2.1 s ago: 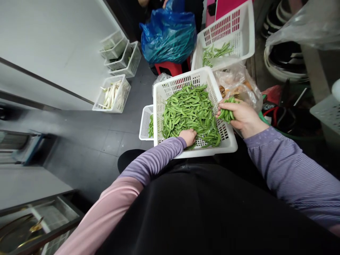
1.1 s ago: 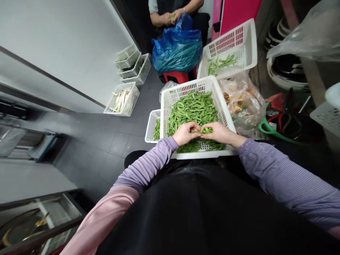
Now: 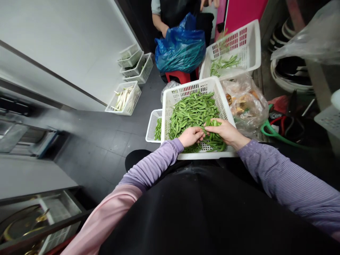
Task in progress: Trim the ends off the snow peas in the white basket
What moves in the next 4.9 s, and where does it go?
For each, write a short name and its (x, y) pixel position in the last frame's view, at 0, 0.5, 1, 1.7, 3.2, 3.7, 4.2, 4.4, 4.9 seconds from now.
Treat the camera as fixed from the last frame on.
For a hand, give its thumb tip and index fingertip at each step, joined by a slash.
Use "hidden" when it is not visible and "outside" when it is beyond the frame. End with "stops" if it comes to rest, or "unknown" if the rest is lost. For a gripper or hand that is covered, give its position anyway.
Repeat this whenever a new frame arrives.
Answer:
bunch of green snow peas: (214, 125) (214, 126) (239, 110) (230, 118) (210, 130) (215, 127) (214, 127) (214, 128) (237, 111)
left hand: (202, 133)/(205, 136) (206, 130)/(204, 134) (199, 144)/(204, 142) (205, 142)/(206, 142) (200, 135)/(200, 137) (200, 135)/(202, 138) (204, 131)/(201, 136) (202, 126)/(203, 131) (202, 142)/(202, 143)
right hand: (203, 127)/(205, 123) (205, 132)/(205, 130) (237, 97)/(234, 100) (222, 109)/(225, 110) (202, 133)/(204, 131) (206, 124)/(209, 121) (204, 133)/(205, 132) (208, 122)/(211, 121) (234, 99)/(228, 101)

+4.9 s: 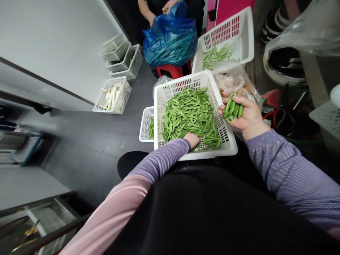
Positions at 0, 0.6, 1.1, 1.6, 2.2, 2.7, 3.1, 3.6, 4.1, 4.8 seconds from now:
bunch of green snow peas: (233, 109) (204, 128) (206, 127) (213, 121) (214, 120) (214, 123) (234, 108) (216, 117) (206, 124) (206, 127)
left hand: (197, 140)/(197, 140) (189, 136)/(191, 136) (194, 129)/(197, 129) (185, 146)/(189, 142) (193, 131)/(190, 134) (202, 118)/(201, 120) (196, 136)/(197, 134) (193, 133)/(193, 132) (194, 127)/(197, 126) (193, 130)/(196, 135)
right hand: (230, 97)/(223, 98) (199, 133)/(198, 130) (199, 130)/(197, 128) (202, 125)/(203, 124) (204, 123)/(203, 120) (207, 117)/(207, 116) (235, 94)/(227, 98) (210, 121)/(208, 120) (202, 127)/(201, 125) (200, 130)/(198, 128)

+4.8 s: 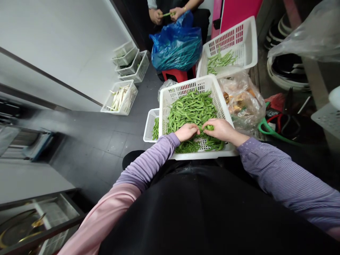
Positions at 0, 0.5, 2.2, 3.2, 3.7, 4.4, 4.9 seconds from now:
left hand: (197, 130)/(200, 135) (197, 130)/(199, 136) (193, 140)/(194, 136) (182, 130)/(184, 126) (203, 142)/(204, 144) (204, 146)/(202, 145) (186, 140)/(187, 132)

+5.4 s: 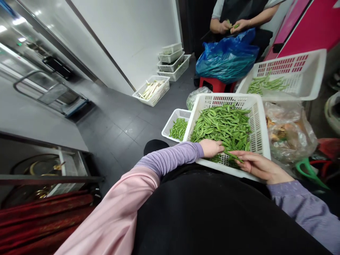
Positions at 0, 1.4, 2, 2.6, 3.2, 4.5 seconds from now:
bunch of green snow peas: (235, 157) (240, 145) (244, 144) (251, 142) (248, 139) (240, 144)
left hand: (221, 152)/(218, 152) (226, 149)/(224, 150) (226, 147)/(228, 149) (234, 143)/(231, 149) (233, 139)/(231, 146) (226, 151)/(222, 155)
right hand: (235, 157)/(228, 152) (237, 145)/(234, 144) (236, 142)/(235, 141) (244, 142)/(241, 141) (247, 134)/(244, 138) (227, 144)/(231, 149)

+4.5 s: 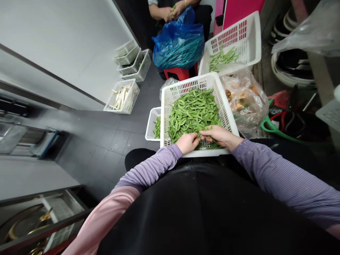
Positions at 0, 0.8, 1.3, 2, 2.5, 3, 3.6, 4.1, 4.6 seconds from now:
bunch of green snow peas: (208, 129) (208, 132) (200, 135) (235, 108) (219, 116) (211, 125) (218, 119) (208, 129) (242, 105)
left hand: (199, 140)/(197, 144) (189, 136)/(189, 136) (189, 140)/(188, 140) (205, 144)/(204, 142) (210, 145)/(208, 144) (204, 126)/(204, 128) (194, 143)/(197, 143) (203, 130)/(201, 133) (206, 144)/(207, 143)
right hand: (196, 133)/(202, 136) (201, 140)/(202, 142) (197, 139)/(195, 136) (233, 96)/(233, 102) (211, 119)/(212, 120) (206, 129)/(206, 128) (206, 123)/(208, 123) (209, 128)/(205, 127) (237, 93)/(234, 102)

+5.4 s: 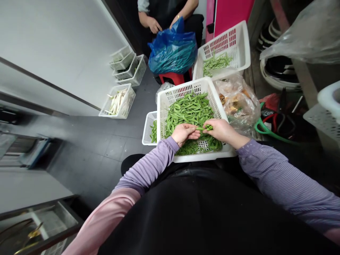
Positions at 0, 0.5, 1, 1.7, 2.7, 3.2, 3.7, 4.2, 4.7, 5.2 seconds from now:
bunch of green snow peas: (208, 127) (210, 126) (214, 121) (234, 111) (206, 132) (208, 130) (215, 120) (202, 136) (242, 107) (219, 115)
left hand: (197, 128)/(198, 128) (197, 129)/(198, 129) (200, 131)/(201, 135) (201, 151)/(205, 146) (192, 136)/(195, 136) (199, 132)/(198, 135) (192, 147)/(194, 140) (193, 139)/(190, 144) (203, 149)/(205, 147) (202, 143)/(195, 143)
right hand: (205, 130)/(204, 129) (201, 129)/(204, 128) (203, 122)/(204, 120) (234, 99)/(234, 103) (200, 134)/(197, 134) (200, 132)/(200, 132) (201, 122)/(205, 118) (197, 139)/(196, 138) (239, 94)/(238, 102) (207, 121)/(204, 116)

